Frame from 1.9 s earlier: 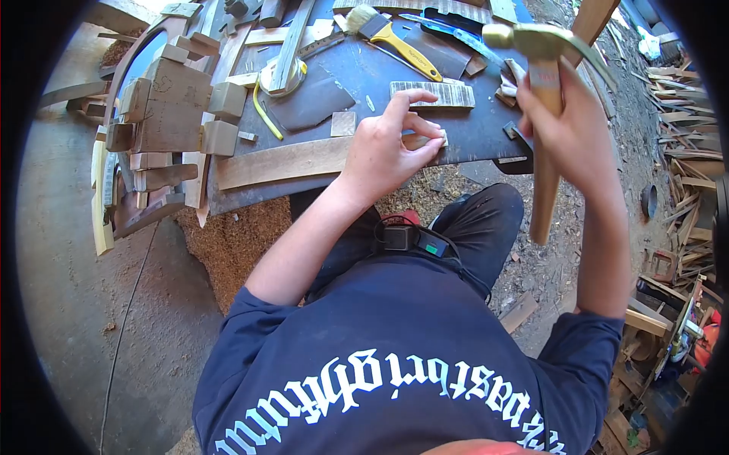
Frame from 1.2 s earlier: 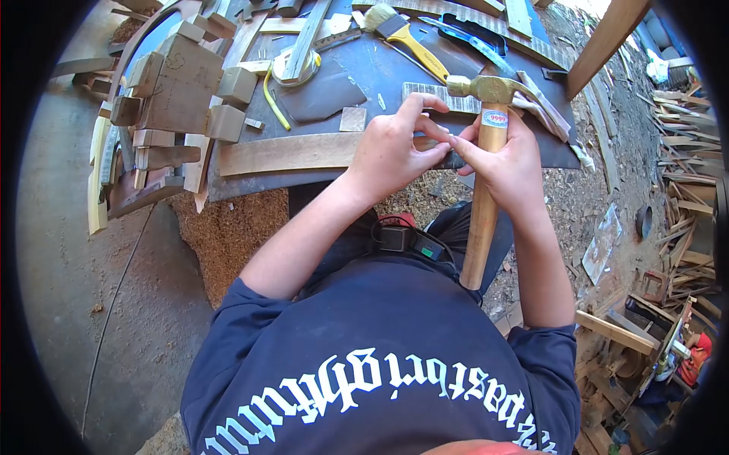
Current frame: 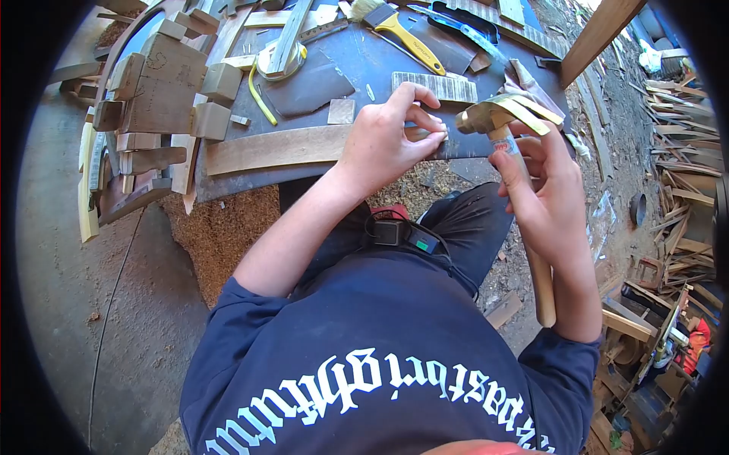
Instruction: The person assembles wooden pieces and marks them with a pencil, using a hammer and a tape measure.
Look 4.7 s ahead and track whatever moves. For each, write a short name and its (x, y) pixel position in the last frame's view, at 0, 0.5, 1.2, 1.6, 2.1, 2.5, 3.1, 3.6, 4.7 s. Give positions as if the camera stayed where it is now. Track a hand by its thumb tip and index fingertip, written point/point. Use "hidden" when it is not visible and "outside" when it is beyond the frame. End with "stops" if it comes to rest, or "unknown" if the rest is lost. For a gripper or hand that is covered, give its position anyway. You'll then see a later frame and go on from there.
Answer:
claw hammer with wooden handle: (518, 188) (514, 187) (498, 189) (532, 186) (509, 191) (492, 190) (518, 100) (510, 106) (508, 96)
small pale wooden block: (424, 134) (424, 134) (421, 134) (426, 135) (426, 135) (422, 135) (425, 129) (428, 122) (512, 160)
dark weathered wooden block: (435, 88) (435, 88) (435, 88) (435, 88) (435, 88) (435, 88) (435, 88) (435, 88) (444, 101)
left hand: (439, 134)/(430, 104) (440, 133)/(430, 108) (440, 142)/(434, 98) (437, 141)/(435, 78) (435, 141)/(434, 90) (436, 143)/(436, 94) (434, 141)/(438, 104) (435, 121)/(428, 90) (438, 120)/(429, 89)
right hand: (500, 155)/(512, 125) (496, 161)/(515, 122) (478, 160)/(494, 122) (521, 165)/(547, 131) (488, 170)/(504, 140) (467, 163)/(481, 132) (496, 92)/(514, 75) (485, 85)/(495, 68) (515, 159)/(512, 142)

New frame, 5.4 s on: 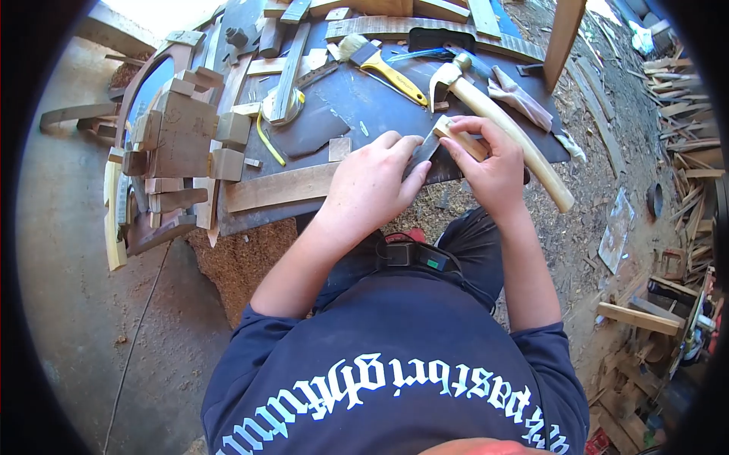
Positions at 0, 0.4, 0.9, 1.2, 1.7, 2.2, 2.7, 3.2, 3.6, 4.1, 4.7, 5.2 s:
claw hammer with wooden handle: (497, 118) (497, 118) (497, 118) (497, 118) (497, 118) (497, 118) (497, 118) (497, 118) (497, 118) (497, 118) (491, 107) (543, 158)
dark weathered wooden block: (423, 152) (426, 155) (422, 164) (438, 171) stops
left hand: (421, 166)/(416, 143) (426, 165)/(422, 134) (426, 133)/(438, 106) (435, 141)/(434, 118) (435, 153)/(432, 122) (437, 153)/(433, 121) (438, 141)/(438, 120) stops
right hand: (447, 141)/(455, 127) (448, 142)/(453, 128) (449, 140)/(452, 124) (450, 142)/(451, 125) (450, 142)/(449, 124) (453, 142)/(449, 123) (452, 143)/(449, 124) (452, 141)/(451, 129) (452, 141)/(450, 129) (452, 140)/(450, 130) (464, 102)/(468, 79) (497, 117)/(496, 104)

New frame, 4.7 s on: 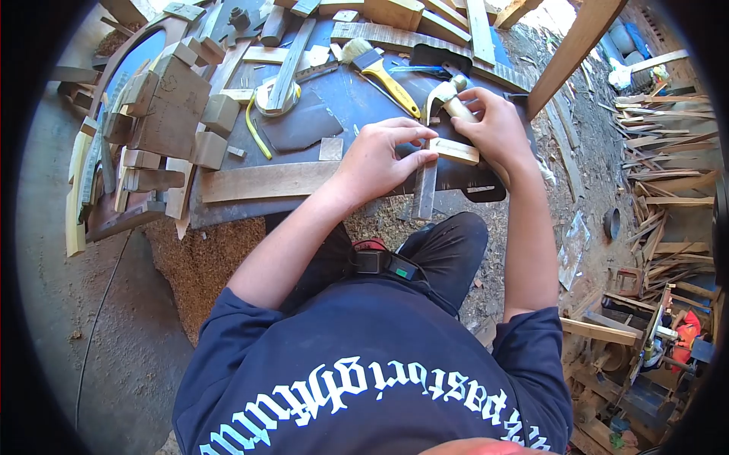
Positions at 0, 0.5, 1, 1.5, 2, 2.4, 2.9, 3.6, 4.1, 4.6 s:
claw hammer with wooden handle: (476, 127) (523, 177) (503, 199) (509, 185) (502, 184) (524, 172) (492, 196) (494, 190) (568, 179) (497, 200)
right hand: (456, 120)/(461, 99) (497, 138)/(494, 126) (478, 161)/(486, 143) (491, 152)/(500, 125) (481, 153)/(489, 137) (521, 146)/(537, 112) (470, 170)/(479, 151) (475, 164)/(484, 151) (552, 151)/(565, 119) (475, 173)/(486, 153)

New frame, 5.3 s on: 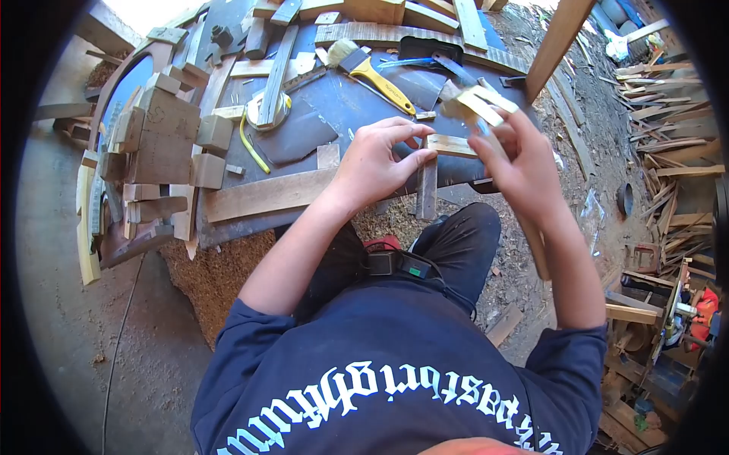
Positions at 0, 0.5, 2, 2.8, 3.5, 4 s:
claw hammer with wooden handle: (509, 171) (478, 94) (469, 105) stops
small pale wooden block: (451, 146) (449, 134) (151, 166) (153, 150) (138, 169) (150, 173)
dark weathered wooden block: (427, 185) (433, 178) (196, 146) (155, 192) (159, 192) hidden
left hand: (430, 154)/(431, 131) (429, 150)/(420, 130) (186, 189)/(107, 187) (181, 197)/(149, 165) (179, 214)/(124, 201) (167, 181)/(141, 174)
right hand: (473, 143)/(480, 116) (454, 82)/(458, 66) (240, 130)/(222, 85) (231, 175)/(223, 149) (165, 187)/(151, 153) (165, 181)/(141, 164)

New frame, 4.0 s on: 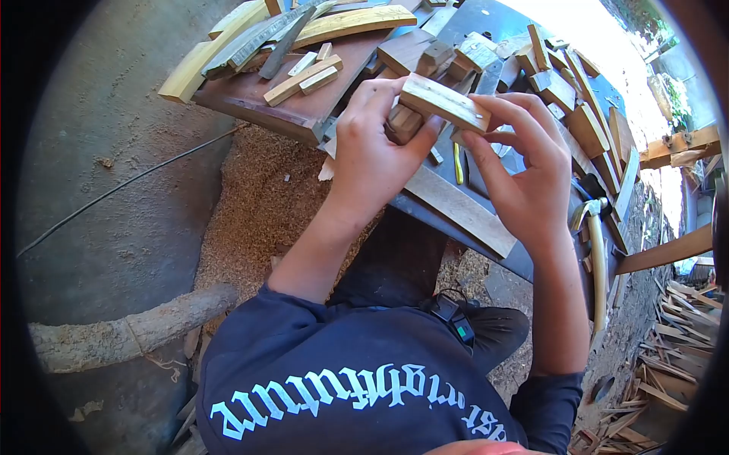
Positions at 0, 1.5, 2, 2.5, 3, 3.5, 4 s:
small pale wooden block: (445, 104) (386, 73) (399, 78) (444, 108) (476, 116) stops
dark weathered wooden block: hidden (444, 93) (459, 99) (486, 94) (500, 92) (505, 90) (507, 96)
left hand: (435, 121)/(413, 84) (411, 119)/(352, 37) (421, 127)/(368, 40) (470, 154)/(396, 72) (470, 131)/(453, 88) (465, 133)/(462, 59) (471, 132)/(473, 60)
right hand: (470, 133)/(475, 99) (498, 114)/(516, 73) (483, 116)/(504, 78) (465, 141)/(487, 109) (489, 137)/(507, 104) (494, 144)/(511, 103) (552, 170)/(560, 154)

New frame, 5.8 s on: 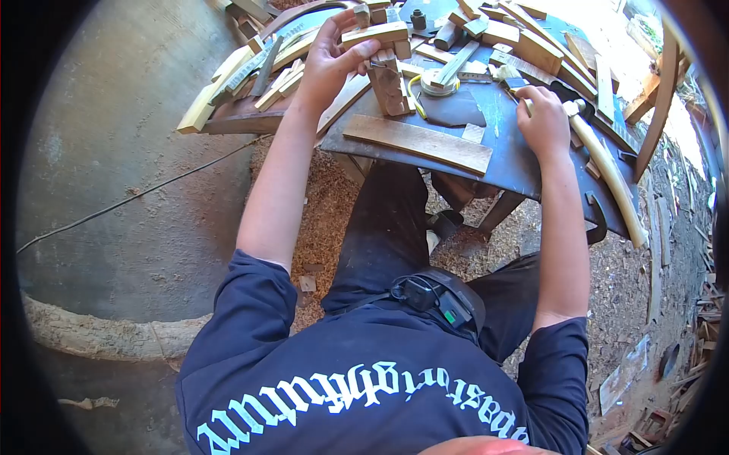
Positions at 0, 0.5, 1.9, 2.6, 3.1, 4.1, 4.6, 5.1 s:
small pale wooden block: (375, 36) (375, 36) (380, 31) (462, 132) (500, 151) (471, 141) stops
dark weathered wooden block: (393, 17) (395, 19) hidden (495, 93) (508, 126) (482, 118) stops
thin pencil: hidden hidden hidden hidden (543, 97) (527, 51) (474, 25) (414, 6)
left hand: (371, 46)/(354, 14) (361, 46)/(349, 17) (363, 40)/(359, 24) (439, 146)/(428, 104) (484, 162)/(486, 135) (343, 43)/(331, 10) (377, 46)/outside (377, 37)/(366, 8)
right hand: (523, 100)/(520, 96) (522, 102)/(519, 98) (521, 103)/(519, 100) (582, 84)/(579, 76) (556, 100)/(551, 98) (515, 61)/(517, 64) (392, 18)/(393, 11) (382, 28)/(391, 24)

